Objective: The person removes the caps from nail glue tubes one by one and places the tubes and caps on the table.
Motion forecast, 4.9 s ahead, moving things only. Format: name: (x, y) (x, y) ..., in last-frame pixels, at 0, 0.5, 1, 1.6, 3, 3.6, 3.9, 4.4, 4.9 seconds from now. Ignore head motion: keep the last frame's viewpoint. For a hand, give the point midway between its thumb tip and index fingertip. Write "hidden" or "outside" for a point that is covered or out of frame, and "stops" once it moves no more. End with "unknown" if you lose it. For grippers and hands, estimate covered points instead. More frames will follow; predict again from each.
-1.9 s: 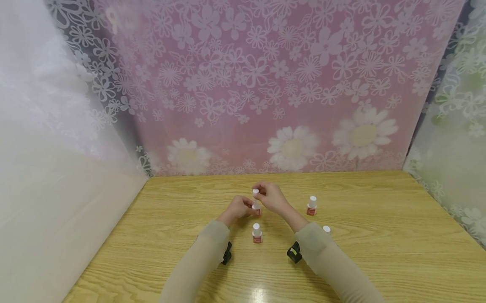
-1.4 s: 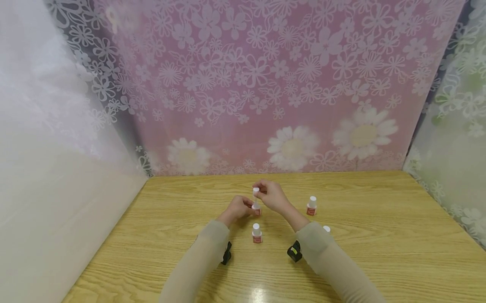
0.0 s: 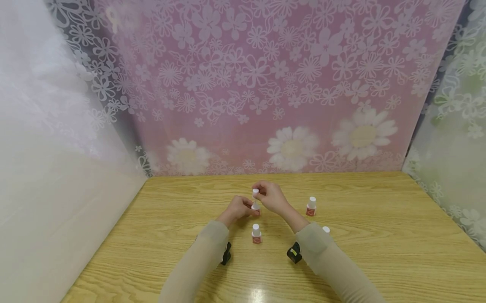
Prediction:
white glue cap with brush: (256, 193) (256, 194) (255, 194) (259, 186) (263, 183) stops
right hand: (258, 191) (258, 192) (258, 192) (261, 184) (268, 181) (269, 183) stops

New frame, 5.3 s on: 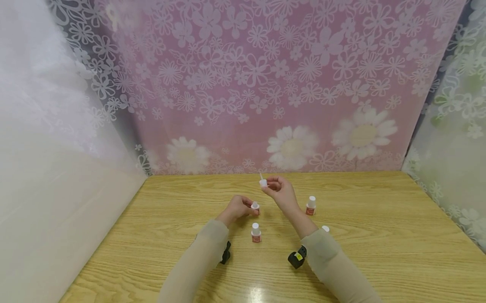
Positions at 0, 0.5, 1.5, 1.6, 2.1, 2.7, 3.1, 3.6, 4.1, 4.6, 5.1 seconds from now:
white glue cap with brush: (264, 183) (263, 188) (265, 201) (265, 202) (265, 205) (264, 208) stops
right hand: (268, 184) (266, 189) (270, 203) (270, 203) (270, 207) (270, 209) (269, 209) (268, 210) (268, 210) (268, 209) (266, 203)

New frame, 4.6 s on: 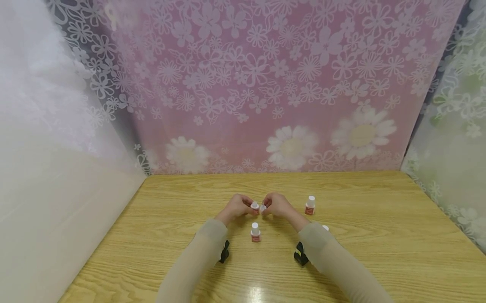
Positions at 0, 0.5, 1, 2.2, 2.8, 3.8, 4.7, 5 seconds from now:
left hand: (261, 209) (258, 203) (254, 198) (265, 192) (275, 193) (295, 194) (308, 202) (307, 201)
right hand: (267, 209) (266, 203) (263, 197) (282, 193) (296, 193) (321, 195) (326, 196) (324, 198)

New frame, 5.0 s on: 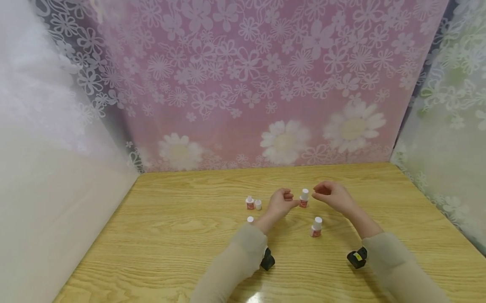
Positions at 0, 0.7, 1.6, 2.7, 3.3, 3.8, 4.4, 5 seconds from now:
left hand: (301, 195) (304, 198) (308, 199) stops
right hand: (317, 191) (311, 190) (308, 192) stops

